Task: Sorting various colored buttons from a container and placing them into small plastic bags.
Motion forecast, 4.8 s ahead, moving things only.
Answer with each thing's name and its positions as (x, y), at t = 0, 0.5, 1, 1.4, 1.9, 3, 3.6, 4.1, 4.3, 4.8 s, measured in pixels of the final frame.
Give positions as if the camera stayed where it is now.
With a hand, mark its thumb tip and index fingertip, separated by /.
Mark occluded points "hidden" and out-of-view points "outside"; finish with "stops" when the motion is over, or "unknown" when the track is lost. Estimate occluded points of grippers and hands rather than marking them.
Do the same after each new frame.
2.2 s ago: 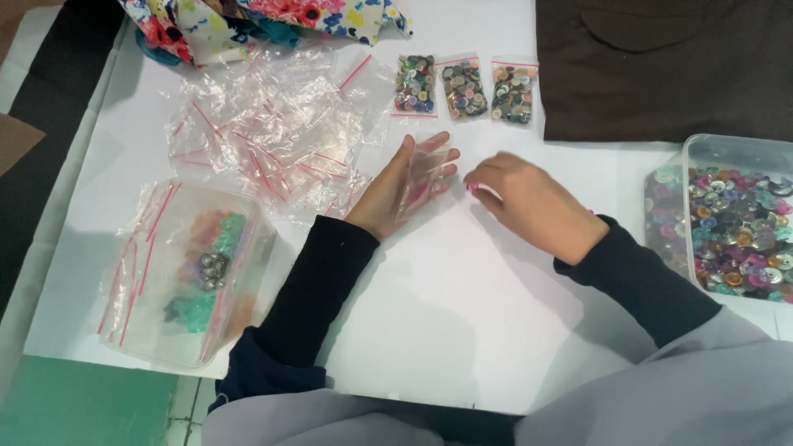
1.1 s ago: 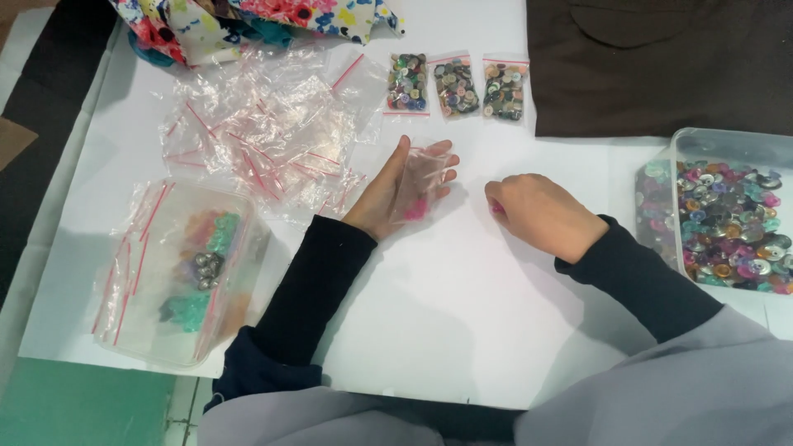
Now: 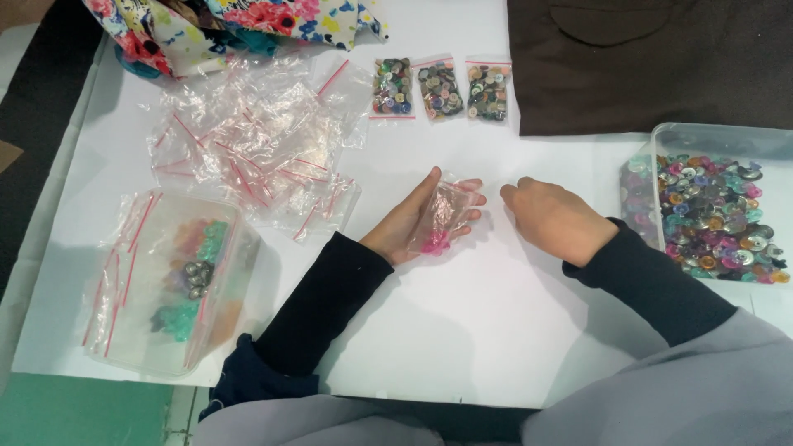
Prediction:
small zip bag of pink buttons: (442, 219) (457, 233) (447, 228) (444, 224) (447, 229) (469, 174) (469, 173) (459, 171) (463, 169) (478, 169)
left hand: (433, 164)/(479, 183) (466, 200)/(490, 211) (450, 170)/(486, 197) (446, 165)/(482, 191) (451, 175)/(484, 200) (460, 187)/(460, 183) (478, 211)/(471, 207) stops
right hand: (526, 216)/(519, 210) (480, 212)/(473, 196) (531, 194)/(529, 167) (561, 213)/(552, 209) (469, 205)/(464, 193) (477, 178)/(472, 172) (475, 187)/(469, 183) (465, 194)/(465, 186) (468, 191)/(467, 179) (467, 193)/(464, 178)

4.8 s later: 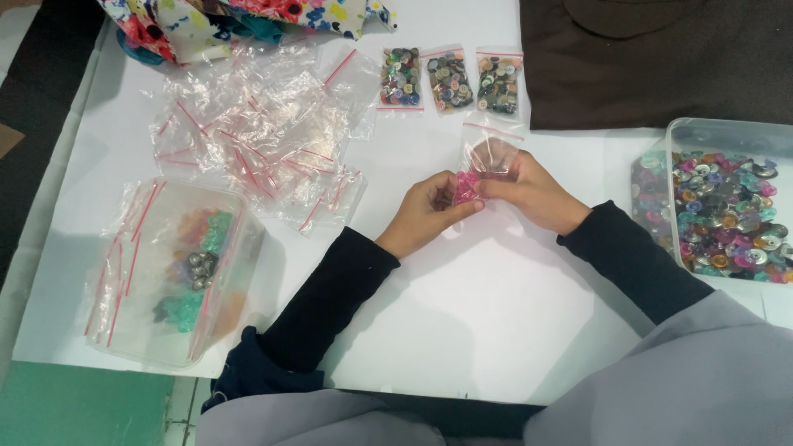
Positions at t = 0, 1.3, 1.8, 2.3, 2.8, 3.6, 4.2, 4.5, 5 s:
small zip bag of pink buttons: (483, 164) (498, 168) (495, 173) (493, 175) (498, 170) (496, 168) (493, 167) (490, 159) (472, 162)
left hand: (480, 206)/(470, 199) (472, 197)/(468, 189) (471, 192)/(468, 183) (463, 189)/(465, 188) (469, 201)/(465, 192) (463, 192)/(463, 189) (466, 195)/(467, 179) (465, 195)/(466, 180) (474, 199)/(471, 179)
right hand: (472, 188)/(468, 172) (469, 179)/(463, 174) (465, 181)/(464, 180) (465, 181)/(460, 182) (468, 183)/(462, 174) (471, 180)/(464, 171) (469, 175)/(471, 158) (475, 168)/(470, 147) (475, 172)/(467, 152)

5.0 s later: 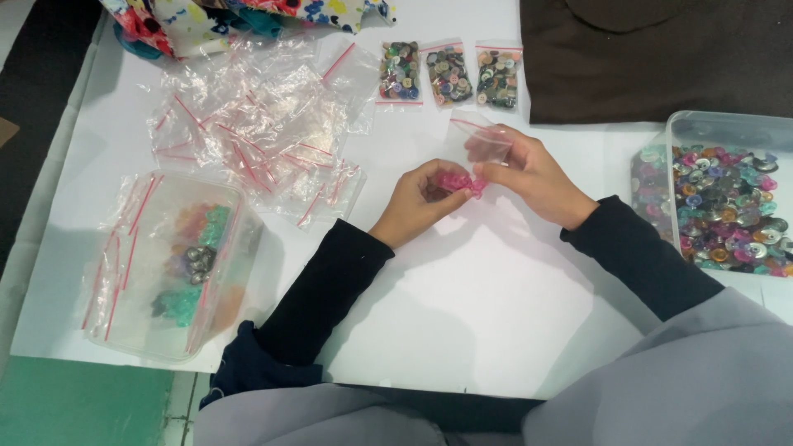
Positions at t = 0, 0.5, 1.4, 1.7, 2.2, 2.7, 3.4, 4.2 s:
small zip bag of pink buttons: (471, 156) (462, 158) (453, 159) (455, 160) (459, 158) (458, 161) (455, 154) (454, 163)
left hand: (473, 193)/(471, 173) (472, 197)/(466, 181) (468, 192)/(462, 182) (470, 194)/(465, 183) (474, 190)/(470, 178) (474, 192)/(471, 179) (458, 174)/(459, 167) (458, 173)/(457, 175)
right hand: (474, 166)/(466, 146) (476, 176)/(468, 159) (473, 171)/(468, 156) (466, 177)/(464, 177) (466, 170)/(466, 172) (474, 178)/(470, 158) (471, 178)/(470, 147) (465, 186)/(462, 152)

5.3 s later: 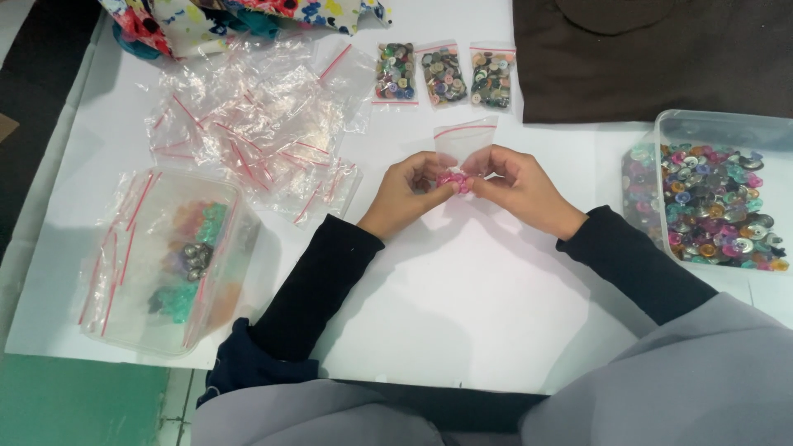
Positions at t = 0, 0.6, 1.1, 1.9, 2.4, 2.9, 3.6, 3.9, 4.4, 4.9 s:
small zip bag of pink buttons: (462, 156) (465, 169) (452, 176) (329, 245) (129, 276) (93, 263) (163, 251) (158, 247) (154, 229) (147, 285)
left hand: (459, 187)/(457, 162) (458, 190)/(459, 177) (447, 191)/(446, 175) (296, 249)/(302, 251) (14, 293)/(25, 305) (24, 293)/(15, 311) (115, 274)/(101, 296) (104, 272)/(101, 297) (96, 256)/(82, 278) (71, 303)/(67, 333)
right hand: (466, 183)/(464, 171) (463, 192)/(461, 181) (458, 203)/(456, 195) (327, 239)/(328, 241) (48, 273)/(48, 265) (22, 265)/(17, 255) (130, 230)/(129, 236) (131, 221)/(118, 215) (132, 206)/(129, 213) (120, 260)/(127, 265)

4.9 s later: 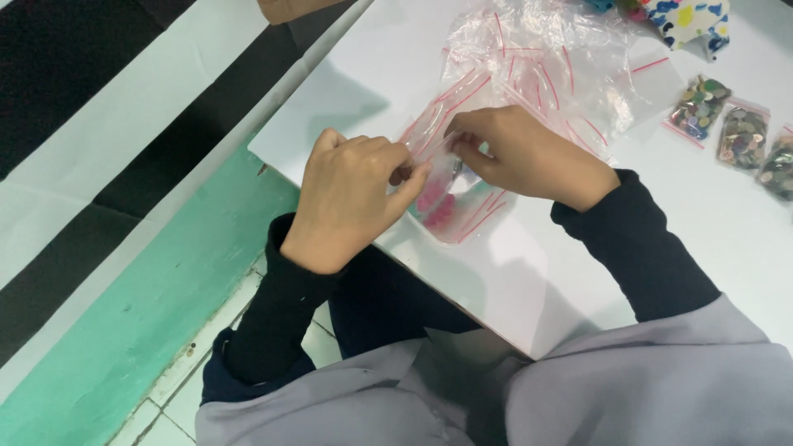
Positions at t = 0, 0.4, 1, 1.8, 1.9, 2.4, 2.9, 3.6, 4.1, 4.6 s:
left hand: (423, 164)/(395, 185) (397, 188)/(383, 198) (395, 186)/(378, 191) (442, 203)/(423, 195) (493, 231)/(477, 217) (578, 250)/(587, 226) (727, 311)/(789, 284) outside outside outside
right hand: (457, 149)/(453, 156) (442, 164)/(426, 154) (442, 169)/(431, 141) (485, 168)/(485, 143) (514, 177)/(516, 153) (604, 266)/(600, 238) (739, 338)/(733, 311) outside outside outside

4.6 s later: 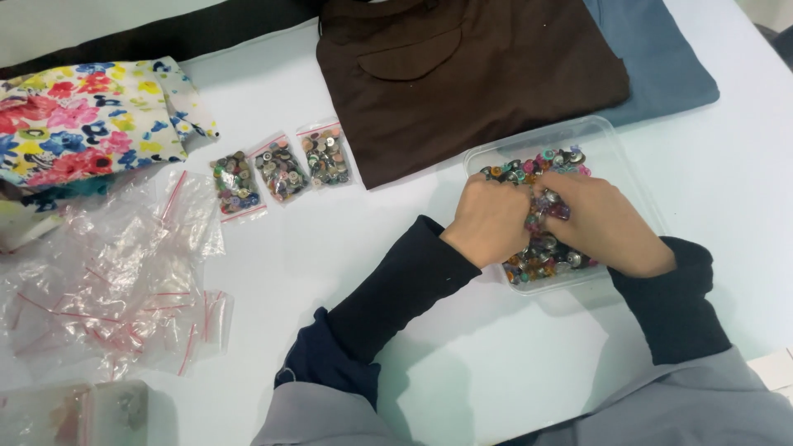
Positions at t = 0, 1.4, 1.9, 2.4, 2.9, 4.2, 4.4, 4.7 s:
small dark button: hidden hidden hidden hidden (546, 197) (401, 258) (404, 249) (395, 252)
left hand: (514, 215)/(515, 222) (522, 214)/(529, 204) (518, 208)/(521, 205) (526, 202)/(533, 199) (532, 201)/(523, 198) (378, 270)/(380, 261) stops
right hand: (557, 217)/(541, 200) (563, 190)/(552, 170) (547, 219)/(547, 204) (549, 222)/(547, 206) (547, 205)/(547, 190) (403, 268)/(401, 262) (404, 258)/(405, 256) (393, 264)/(394, 260)

